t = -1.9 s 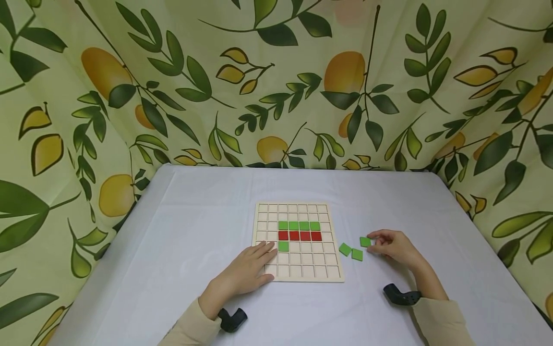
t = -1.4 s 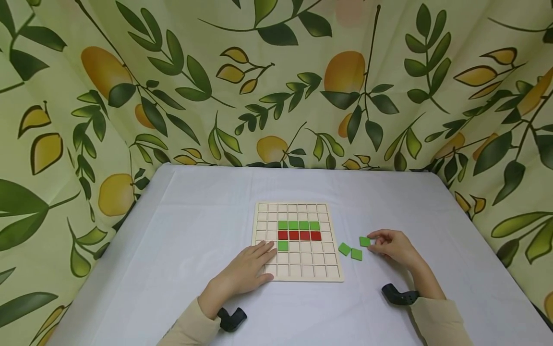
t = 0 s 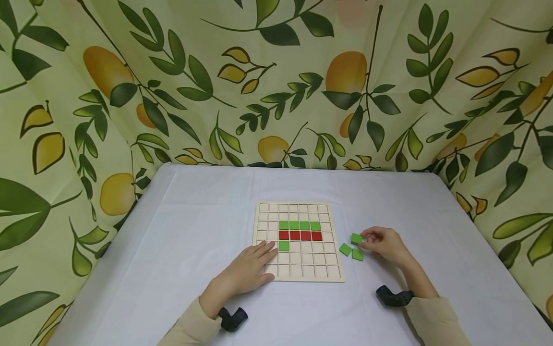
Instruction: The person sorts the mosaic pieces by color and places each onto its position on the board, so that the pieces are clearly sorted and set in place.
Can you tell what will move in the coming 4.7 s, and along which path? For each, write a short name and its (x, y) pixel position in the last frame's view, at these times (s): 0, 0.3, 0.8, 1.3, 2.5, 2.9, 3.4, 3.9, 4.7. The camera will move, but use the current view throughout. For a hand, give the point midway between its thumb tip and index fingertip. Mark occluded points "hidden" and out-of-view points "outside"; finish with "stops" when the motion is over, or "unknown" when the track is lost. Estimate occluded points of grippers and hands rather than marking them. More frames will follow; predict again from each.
green square mosaic tile: (357, 238) (352, 237) (343, 239) (335, 242) (317, 246) (310, 246) (303, 246) (298, 245) (297, 246)
right hand: (365, 243) (360, 242) (350, 244) (342, 246) (323, 250) (317, 252) (309, 251) (305, 250) (302, 249)

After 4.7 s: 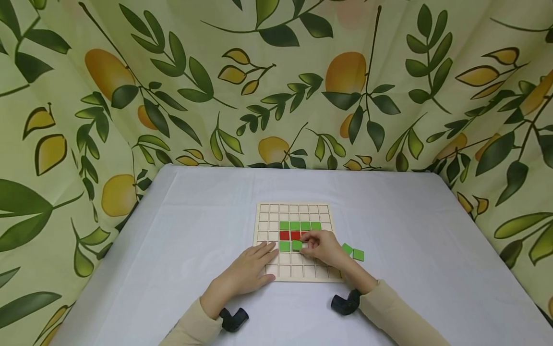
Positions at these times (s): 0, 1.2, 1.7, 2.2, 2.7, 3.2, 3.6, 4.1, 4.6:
right hand: (303, 249) (302, 250) (307, 251) (315, 255) (324, 253) (336, 252) (345, 250) (357, 250) (364, 255)

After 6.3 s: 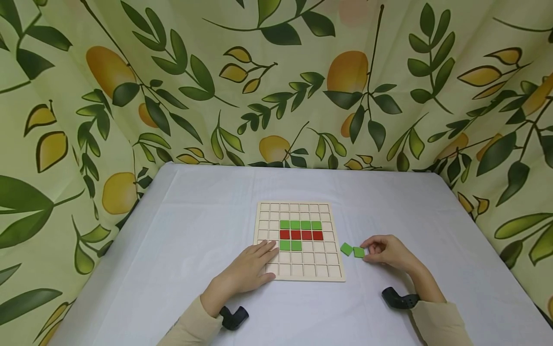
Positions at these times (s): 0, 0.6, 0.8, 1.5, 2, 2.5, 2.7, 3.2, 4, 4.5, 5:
green square mosaic tile: (359, 252) (358, 251) (358, 250) (352, 246) (344, 245) (336, 246) (333, 246) (327, 246) (314, 246) (311, 247) (309, 245)
right hand: (367, 258) (367, 256) (366, 255) (360, 251) (352, 251) (343, 251) (341, 251) (335, 251) (322, 252) (318, 251) (316, 250)

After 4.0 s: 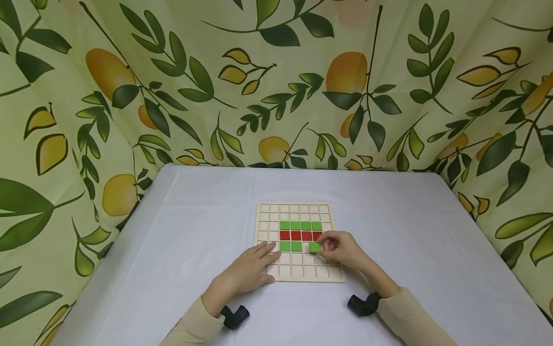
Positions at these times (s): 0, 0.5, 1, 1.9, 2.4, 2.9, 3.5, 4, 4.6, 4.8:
right hand: (322, 252) (318, 252) (316, 251) (315, 251) (314, 251) (315, 251) (321, 252) (330, 254) (340, 255) (344, 255)

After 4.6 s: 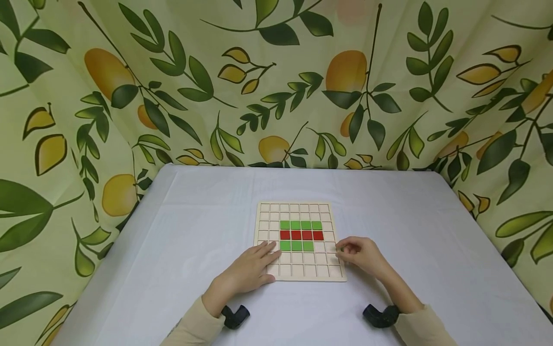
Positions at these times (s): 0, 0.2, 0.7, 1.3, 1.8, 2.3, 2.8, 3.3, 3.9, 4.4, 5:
right hand: (340, 254) (344, 255) (352, 253) (355, 254) (355, 255) (355, 254) (355, 253) (356, 252) (355, 251) (352, 248) (345, 249)

